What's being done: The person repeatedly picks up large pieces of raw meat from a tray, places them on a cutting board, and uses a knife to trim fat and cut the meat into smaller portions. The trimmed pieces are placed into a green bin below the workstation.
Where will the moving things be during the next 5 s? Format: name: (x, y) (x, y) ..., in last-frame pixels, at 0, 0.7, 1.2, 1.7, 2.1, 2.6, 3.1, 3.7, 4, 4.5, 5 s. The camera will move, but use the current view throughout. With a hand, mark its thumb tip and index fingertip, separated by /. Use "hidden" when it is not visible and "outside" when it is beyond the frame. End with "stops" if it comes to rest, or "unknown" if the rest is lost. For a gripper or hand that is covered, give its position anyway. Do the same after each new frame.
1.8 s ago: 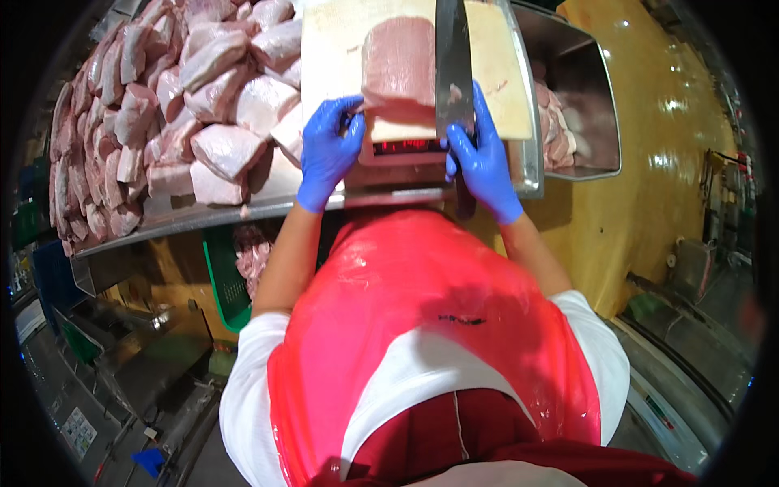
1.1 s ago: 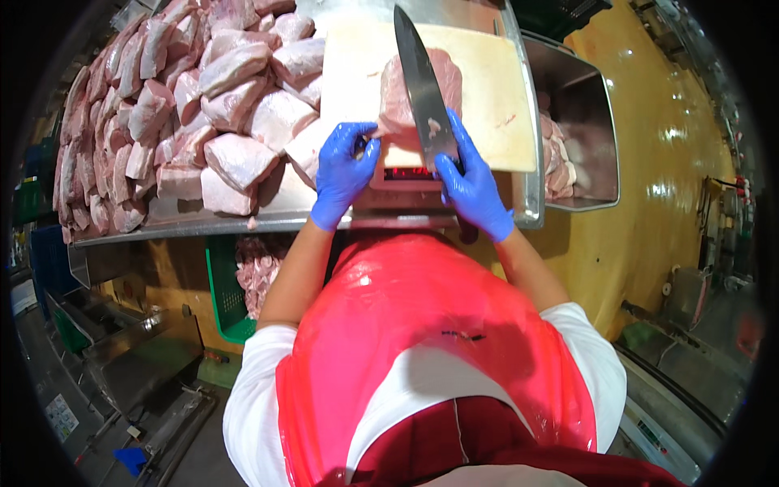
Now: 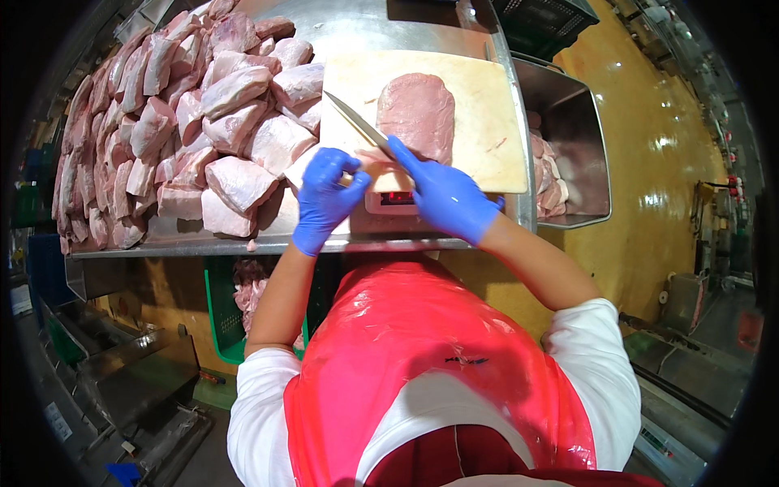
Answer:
large black-handled knife: (380, 141) (460, 98) (408, 139) (480, 176) (424, 204) (387, 146) (459, 160) (558, 157) (582, 171) (505, 131) (448, 85)
rounded lean pork piece: (416, 116) (410, 123) (426, 127) (419, 124) (422, 131) (422, 125) (416, 131) (523, 118) (536, 122) hidden hidden
rectangular raw pork piece: (299, 170) (299, 170) (299, 170) (299, 170) (299, 170) (299, 170) (299, 170) (299, 170) (313, 173) (295, 220) (411, 121)
small meat trimming: hidden hidden hidden hidden (384, 183) (374, 158) (242, 230) hidden hidden hidden hidden
left hand: (359, 172)/(354, 165) (350, 149)/(331, 124) (367, 188)/(361, 177) (403, 176)/(399, 166) (388, 186)/(383, 179) (361, 168)/(354, 165) (219, 238)/(214, 237) (414, 147)/(422, 139) (317, 210)/(310, 182) (271, 214)/(280, 205) (365, 107)/(365, 91)
right hand: (423, 188)/(394, 138) (452, 110)/(454, 103) (439, 193)/(441, 184) (506, 239)/(507, 231) (452, 260)/(459, 253) (399, 200)/(408, 188) (471, 210)/(480, 218) (555, 148)/(548, 149) (578, 168)/(571, 162) (500, 152)/(491, 146) (446, 104)/(440, 101)

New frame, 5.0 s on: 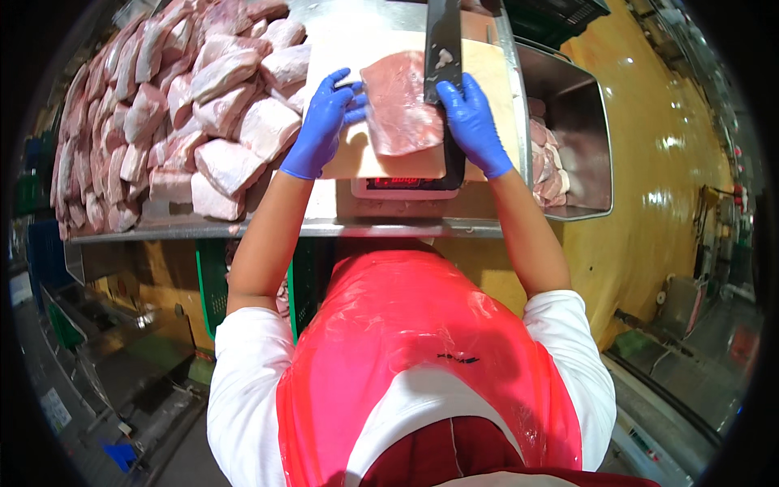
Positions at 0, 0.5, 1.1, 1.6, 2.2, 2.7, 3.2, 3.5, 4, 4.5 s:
large black-handled knife: (443, 67) (426, 139) (485, 180) (391, 141) (448, 89) (455, 91) (403, 132) (469, 199) (428, 172) (452, 88)
rectangular raw pork piece: (402, 103) (412, 105) (418, 109) (411, 106) (405, 110) (414, 111) (425, 103) (418, 107) stops
small meat trimming: hidden hidden (417, 154) (392, 164) hidden hidden hidden hidden hidden hidden
left hand: (355, 88)/(357, 72) (375, 225)/(388, 209) (418, 180)/(429, 162) (392, 175)/(388, 168) (262, 268)/(253, 257) (409, 76)/(411, 67) (381, 147)/(377, 138) (376, 140)/(362, 125) (370, 172)/(367, 166) (273, 265)/(268, 262)
right hand: (441, 86)/(434, 83) (465, 188)/(470, 180) (534, 200)/(538, 196) (434, 171)/(435, 159) (468, 123)/(474, 124) (447, 116)/(444, 114) (436, 179)/(430, 131) (520, 239)/(499, 198) (490, 230)/(456, 183) (476, 123)/(476, 123)

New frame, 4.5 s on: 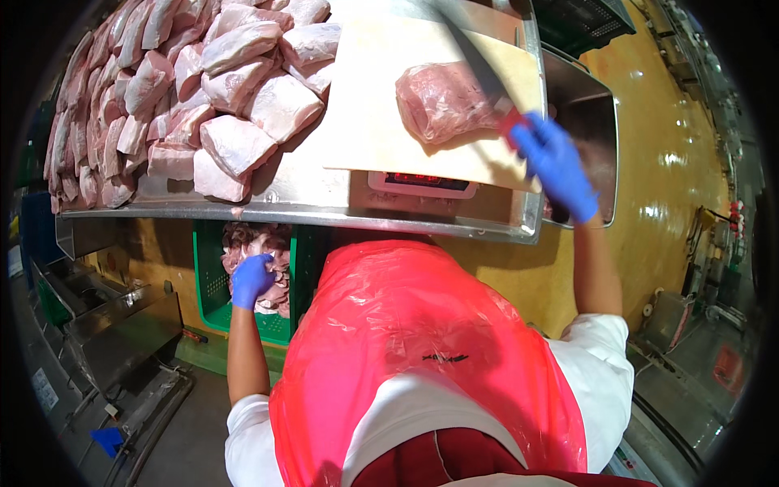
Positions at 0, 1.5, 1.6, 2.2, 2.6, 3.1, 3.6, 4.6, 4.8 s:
large black-handled knife: (493, 91) (392, 106) (393, 123) (491, 72) (483, 101) (449, 138) (543, 175) (557, 153) (495, 125)
rectangular raw pork piece: (444, 101) (435, 93) (431, 96) (429, 97) (444, 101) (458, 99) stops
left hand: (277, 247)/(273, 243) (380, 136)/(369, 135) (378, 136)/(367, 136) (305, 182)/(287, 156) (397, 93)/(398, 81) (407, 127)/(403, 119) (418, 147)/(428, 129) (223, 179)/(223, 170) (242, 236)/(234, 223)
right hand: (513, 131)/(511, 130) (426, 172)/(416, 106) (441, 194)/(424, 129) (479, 88)/(480, 74) (487, 144)/(491, 115) (480, 191)/(477, 143) (555, 232)/(560, 186) (554, 208)/(557, 205) (498, 161)/(496, 156)

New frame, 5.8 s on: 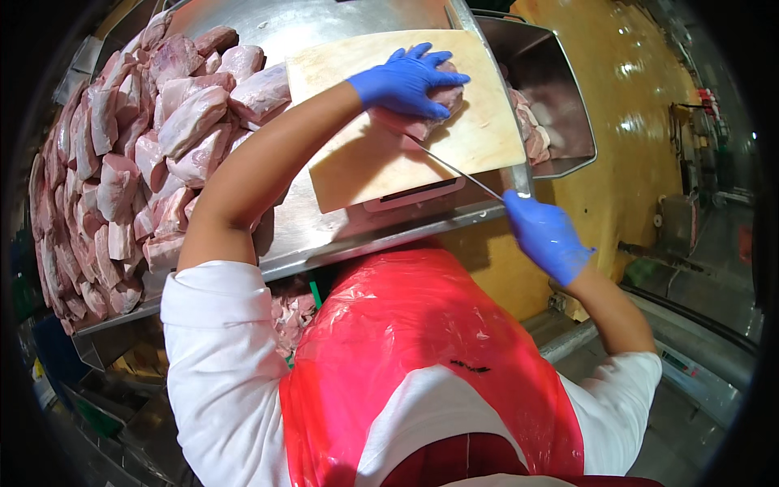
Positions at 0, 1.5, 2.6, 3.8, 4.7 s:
large black-handled knife: (463, 174) (462, 75) (440, 114) (534, 113) (454, 90)
rectangular raw pork piece: (420, 107) (420, 107) (424, 106) (504, 80) hidden
fat-capped raw pork piece: (245, 210) (245, 210) (245, 210) (245, 210) (342, 108)
left hand: (444, 98)/(464, 70) (370, 101)/(367, 84) (395, 152)/(389, 148) (494, 109)/(494, 117) (341, 122)/(329, 76)
right hand: (518, 213)/(514, 203) (468, 122)/(469, 121) (469, 166)/(474, 161) (542, 98)/(533, 101) (453, 101)/(454, 111)

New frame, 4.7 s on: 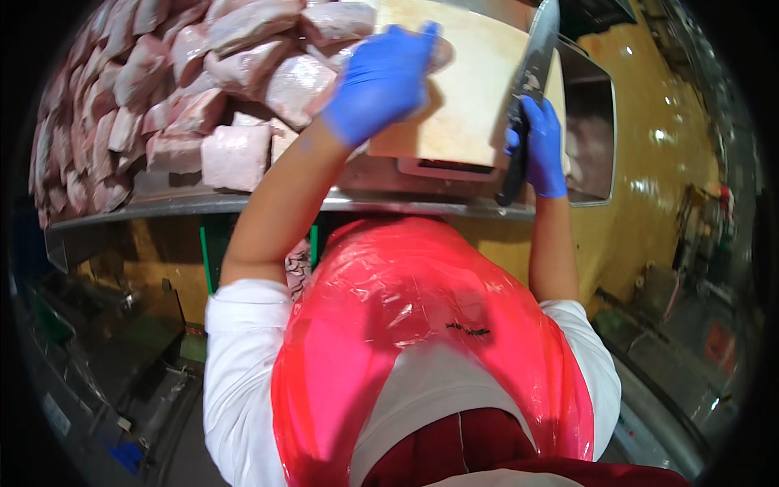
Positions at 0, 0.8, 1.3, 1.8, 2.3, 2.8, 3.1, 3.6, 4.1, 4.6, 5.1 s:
large black-handled knife: (528, 91) (473, 94) (519, 169) (460, 103) (451, 100) (512, 47) (508, 101) (502, 173) (473, 80) (493, 165) (480, 173)
fat-capped raw pork piece: (426, 63) (493, 71) (487, 77) (488, 78) (490, 74) (473, 81) (496, 86) stops
thin strip of meat: hidden hidden (442, 101) (440, 92) (341, 177) hidden hidden hidden hidden hidden hidden
small meat trimming: hidden hidden hidden hidden hidden hidden hidden hidden (430, 90) (429, 94) (408, 38)
left hand: (415, 76)/(422, 30) (434, 116)/(438, 106) (441, 97)/(431, 85) (428, 95)/(419, 88) (327, 159)/(311, 156) (448, 80)/(431, 57) (441, 110)/(440, 101) (452, 112)/(452, 105) (433, 99)/(422, 89) (414, 89)/(408, 79) (393, 38)/(387, 31)
right hand: (523, 101)/(520, 110) (498, 127)/(500, 123) (559, 211)/(560, 203) (485, 153)/(486, 135) (483, 138)/(483, 121) (513, 45)/(510, 45) (516, 138)/(513, 138) (527, 213)/(534, 207) (480, 120)/(481, 114) (519, 238)/(525, 229) (499, 232)/(504, 223)

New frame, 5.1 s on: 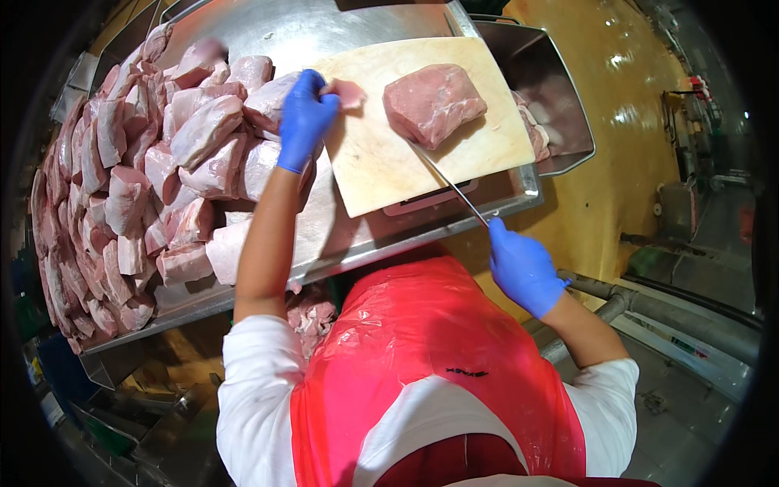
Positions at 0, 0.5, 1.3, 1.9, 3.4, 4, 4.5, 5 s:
large black-handled knife: (456, 191) (494, 77) (434, 129) (431, 135) (460, 91) (474, 165) (404, 127) (474, 157)
fat-capped raw pork piece: (433, 105) (433, 105) (433, 105) (439, 107) (417, 110) (432, 108) (435, 100) (434, 107)
left hand: (333, 99)/(325, 95) (282, 314)/(264, 312) (388, 186)/(386, 180) (413, 156)/(409, 150) (404, 66)/(399, 57) (416, 160)/(415, 152) (408, 173)/(406, 161) (408, 180)/(404, 166)
right hand: (494, 238)/(496, 228) (498, 91)/(494, 95) (480, 160)/(481, 153) (480, 165)/(482, 154) (457, 108)/(455, 114) (512, 182)/(515, 172) (453, 154)/(451, 144) (526, 175)/(521, 167)

